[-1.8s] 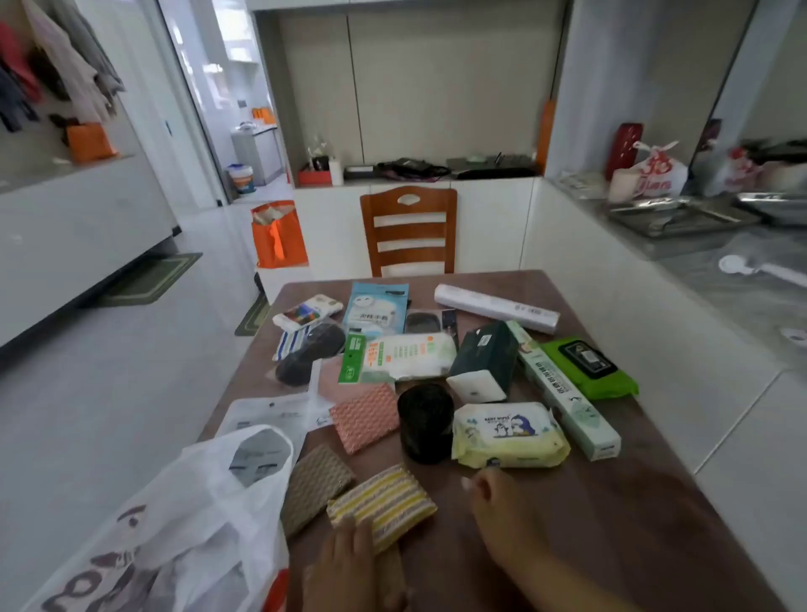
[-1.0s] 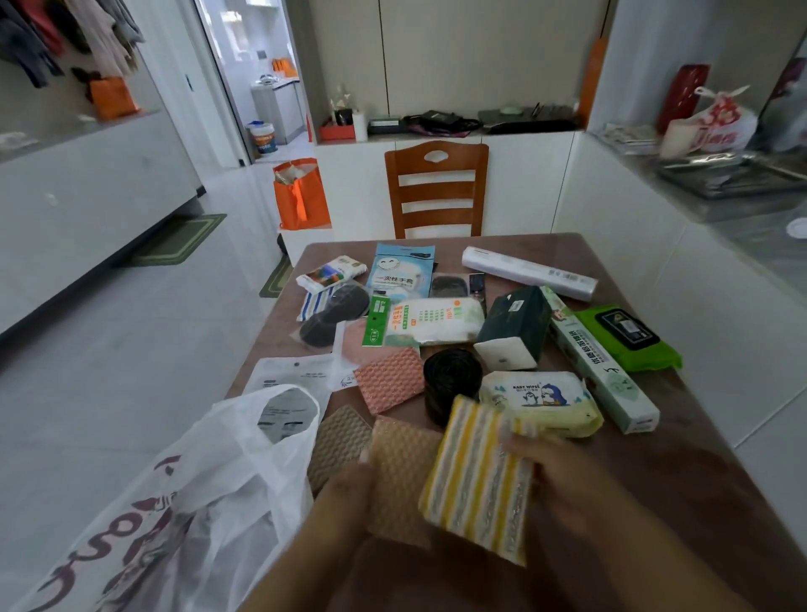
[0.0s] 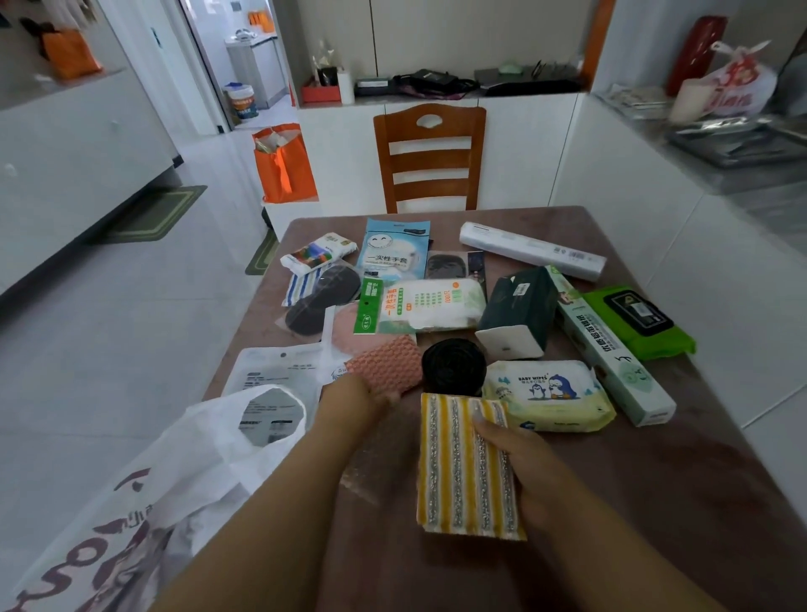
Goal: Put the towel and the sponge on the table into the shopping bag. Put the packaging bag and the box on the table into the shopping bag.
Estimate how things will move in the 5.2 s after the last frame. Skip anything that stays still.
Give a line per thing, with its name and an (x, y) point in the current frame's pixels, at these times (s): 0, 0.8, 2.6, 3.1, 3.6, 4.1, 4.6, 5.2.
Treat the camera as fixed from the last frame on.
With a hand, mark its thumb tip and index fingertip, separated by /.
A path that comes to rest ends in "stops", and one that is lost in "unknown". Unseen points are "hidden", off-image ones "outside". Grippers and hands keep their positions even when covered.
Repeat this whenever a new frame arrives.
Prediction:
yellow striped sponge: (468, 466) (480, 456) (204, 501) (204, 501) (204, 501) (204, 501) hidden hidden
brown sponge: (376, 461) (423, 437) hidden hidden hidden hidden hidden hidden
white packet with gray disc: (271, 389) (271, 389) (271, 389) (276, 389) (270, 337) (249, 331) (361, 354) (346, 340)
white packet with pink disc: (349, 333) (349, 333) (349, 333) (338, 319) (308, 276) (308, 350) (331, 321) (308, 315)
green and white glove pack: (420, 305) (420, 305) (420, 305) (420, 305) (420, 305) (420, 305) (415, 299) (396, 239)
left hand: (390, 394)/(371, 409) (373, 354)/(370, 366) unknown
right hand: (465, 421)/(452, 427) (483, 415)/(460, 418) unknown

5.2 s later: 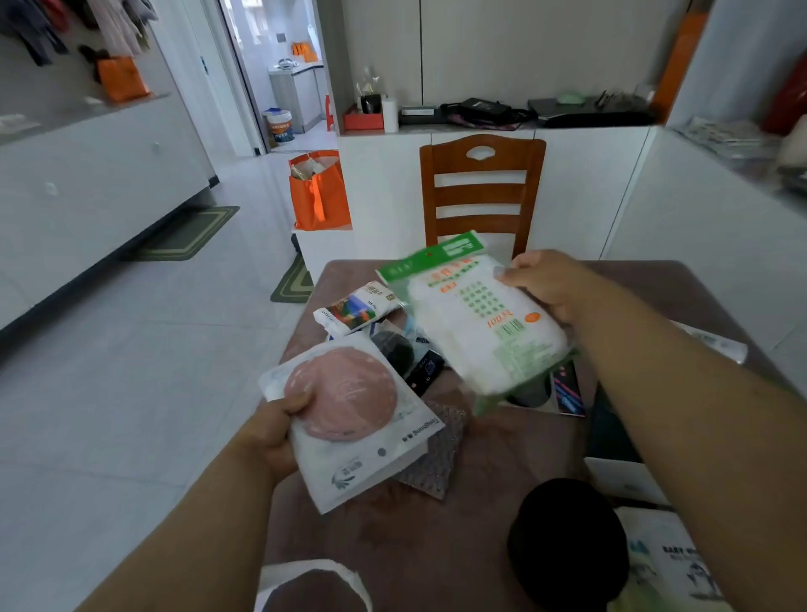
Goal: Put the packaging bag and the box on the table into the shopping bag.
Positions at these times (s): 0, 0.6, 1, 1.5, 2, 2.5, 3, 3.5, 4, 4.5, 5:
white packet with pink disc: (351, 414) (349, 464) (351, 460) (362, 480) (371, 487) (381, 494) (391, 502) stops
green and white glove pack: (477, 318) (404, 376) (415, 360) (411, 416) (459, 450) (455, 446) (447, 446) (439, 444) (453, 444) (439, 439) (439, 436)
blue glove pack: (448, 314) (448, 314) (450, 308) (447, 352) (405, 403) (408, 403) (403, 404) (401, 406) (407, 402) stops
packaged black eye mask: (545, 391) (545, 391) (545, 391) (545, 391) (520, 357) (462, 309) (408, 391) stops
left hand: (330, 390)/(335, 381) (367, 393)/(379, 380) (380, 401)/(395, 389) (365, 404)/(376, 395) (387, 397)/(392, 392) (382, 386)/(386, 385) (390, 398)/(393, 394) stops
right hand: (492, 275)/(497, 281) (474, 301)/(482, 313) (453, 321)/(482, 324) (464, 340)/(460, 346) (513, 339)/(560, 335) (459, 313)/(461, 320) (458, 332)/(478, 345) (482, 326)/(489, 329) (494, 308)/(492, 310) (489, 325)/(498, 325) (486, 324)/(498, 322)

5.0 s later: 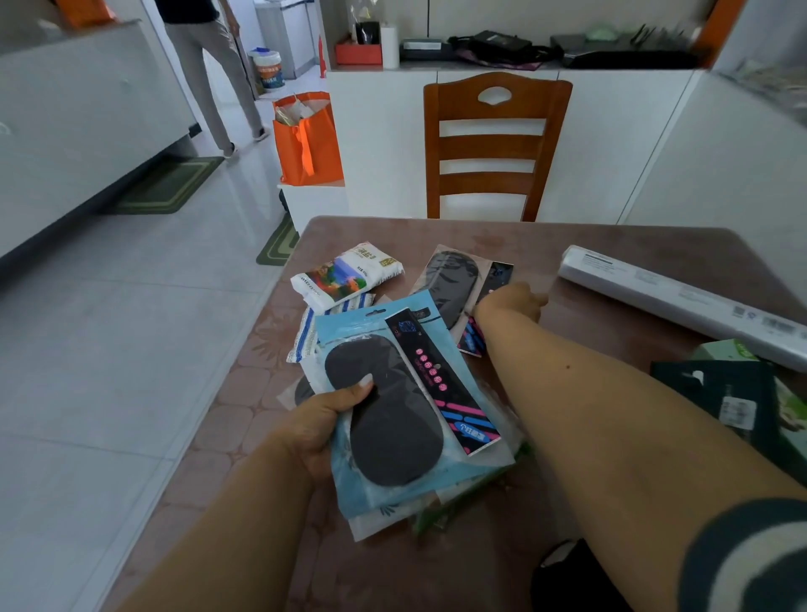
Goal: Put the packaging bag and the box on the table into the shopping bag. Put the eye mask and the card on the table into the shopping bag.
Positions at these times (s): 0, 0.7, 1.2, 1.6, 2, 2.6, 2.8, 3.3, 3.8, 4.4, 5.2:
white packet with pink disc: (377, 520) (377, 523) (376, 523) (380, 523) (386, 515) outside outside hidden hidden hidden hidden
green and white glove pack: (460, 497) (461, 499) (463, 496) (459, 505) (459, 505) outside outside hidden hidden hidden hidden
blue glove pack: (406, 404) (411, 405) (410, 410) (414, 396) (406, 398) (391, 369) (370, 416) outside outside outside outside
packaged black eye mask: (403, 400) (404, 402) (407, 404) (405, 396) (423, 431) (391, 457) (361, 602) outside outside hidden hidden
packaged black eye mask: (462, 291) (456, 294) (446, 291) (501, 235) (402, 374) (366, 424) (324, 559) outside outside outside outside
left hand: (380, 389)/(388, 382) (381, 391)/(393, 386) (385, 392)/(394, 387) (378, 378)/(389, 380) (355, 358)/(391, 377) (293, 453)/(325, 392) outside/(285, 575) unknown
right hand: (502, 298)/(515, 295) (492, 289)/(501, 298) (494, 287)/(488, 297) (503, 206)/(491, 201) (427, 359)/(438, 349) (382, 429)/(388, 432) (355, 591)/(363, 590) unknown

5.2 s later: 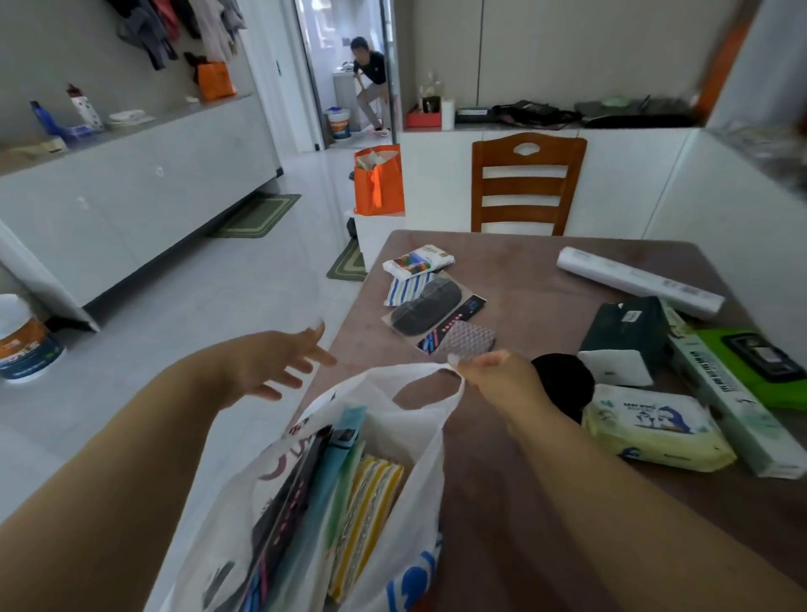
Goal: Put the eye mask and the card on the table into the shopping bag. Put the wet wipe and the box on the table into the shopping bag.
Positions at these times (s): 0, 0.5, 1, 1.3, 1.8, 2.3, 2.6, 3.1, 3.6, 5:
white plastic shopping bag: (334, 505) (392, 441) stops
packaged black eye mask: (434, 312) (434, 312) (436, 312) (464, 279) (481, 297) (497, 303) (501, 299) (553, 329) (427, 450) (286, 526)
gray-purple sponge: (467, 341) (467, 341) (469, 327) (474, 299) (489, 299) (502, 307) (510, 302) (556, 368) (443, 486) hidden
blue striped sponge: (406, 289) (406, 289) (406, 289) (406, 289) (416, 288) (447, 278) (491, 273) (558, 320) (418, 423) (263, 505)
left hand: (322, 321)/(337, 363) (426, 280)/(413, 291) (429, 303)/(415, 308) (445, 278)/(455, 289) (413, 283)/(378, 289) (439, 276)/(438, 284) (485, 274)/(493, 284) (561, 295)/(553, 315) (324, 357)/(323, 423) (308, 289)/(323, 333)
right hand: (447, 355)/(466, 369) (469, 311)/(480, 310) (470, 314)/(481, 313) (475, 283)/(484, 281) (486, 291)/(489, 294) (503, 291)/(503, 298) (526, 275)/(510, 286) (566, 298)/(566, 309) (423, 395)/(422, 410) (405, 310)/(380, 357)

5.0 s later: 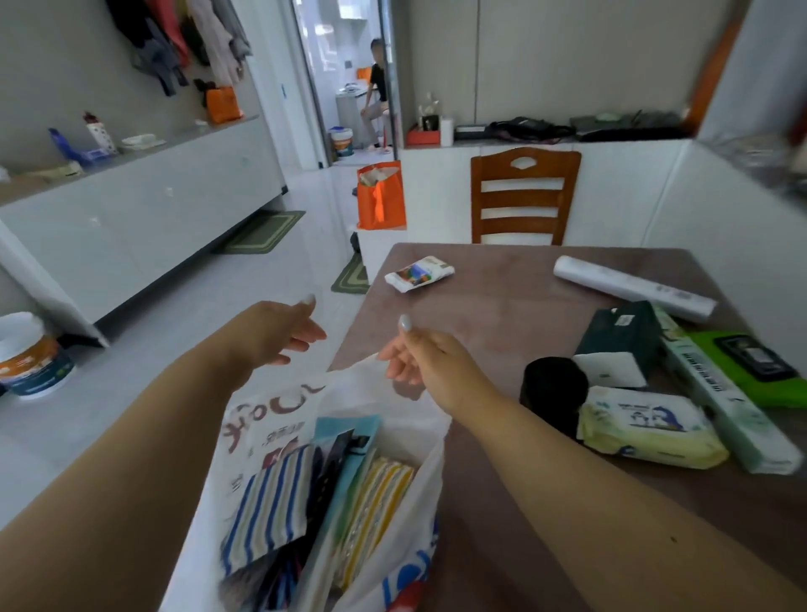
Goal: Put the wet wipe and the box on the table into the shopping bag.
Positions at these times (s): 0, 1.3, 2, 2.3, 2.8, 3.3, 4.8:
white plastic shopping bag: (328, 498) (328, 498) (328, 498) (328, 498) (328, 498) (328, 498) (401, 467)
yellow baby wipes pack: (649, 427) (653, 451) (712, 362) (715, 368) (688, 353) (603, 431) (425, 435)
green wipes pack with black lid: (753, 365) (753, 365) (753, 365) (729, 370) (787, 308) (604, 370) (439, 386)
left hand: (313, 297)/(327, 338) (596, 371)/(567, 349) (696, 333)/(689, 353) (696, 341)/(694, 360) (664, 314)/(669, 335) (545, 315)/(605, 351) (350, 282)/(392, 335)
right hand: (402, 315)/(380, 359) (623, 450)/(656, 441) (769, 315)/(769, 346) (715, 359)/(769, 366) (782, 286)/outside (640, 354)/(606, 352) (485, 301)/(495, 329)

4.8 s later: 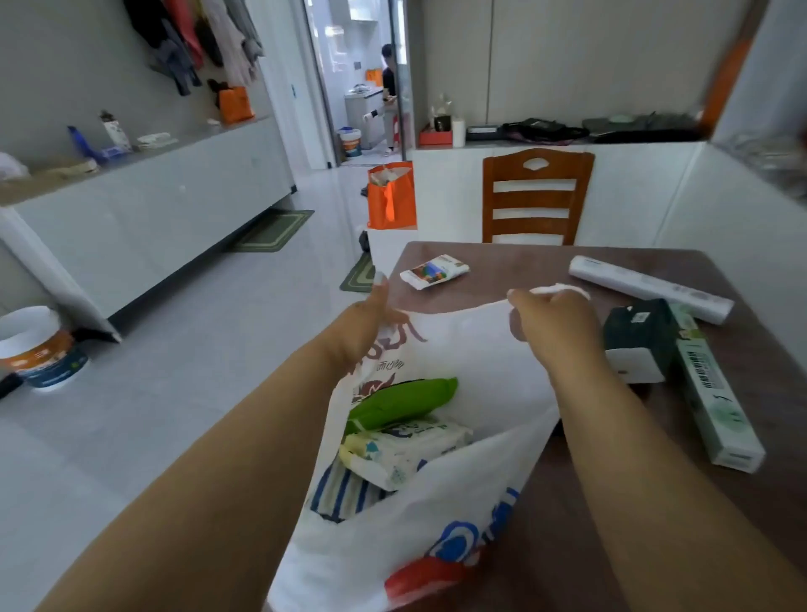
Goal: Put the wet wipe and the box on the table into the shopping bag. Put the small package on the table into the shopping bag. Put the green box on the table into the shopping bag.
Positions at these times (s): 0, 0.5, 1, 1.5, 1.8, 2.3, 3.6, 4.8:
white plastic shopping bag: (416, 461) (448, 449) stops
small colorful white packet: (434, 271) (434, 271) (434, 271) (433, 270) (443, 272) (470, 235) (458, 431) (458, 431)
left hand: (382, 274)/(420, 327) (448, 250)/(460, 308) (436, 224)/(424, 249) (430, 270)/(423, 279) (448, 268)/(449, 262) (455, 211)/(467, 226) (473, 249)/(494, 309) (534, 304)/(559, 336)
right hand: (514, 294)/(524, 320) (499, 286)/(486, 311) (470, 193)/(472, 218) (460, 252)/(457, 270) (468, 246)/(461, 269) (481, 220)/(477, 224) (579, 333)/(558, 359) (627, 332)/(684, 356)

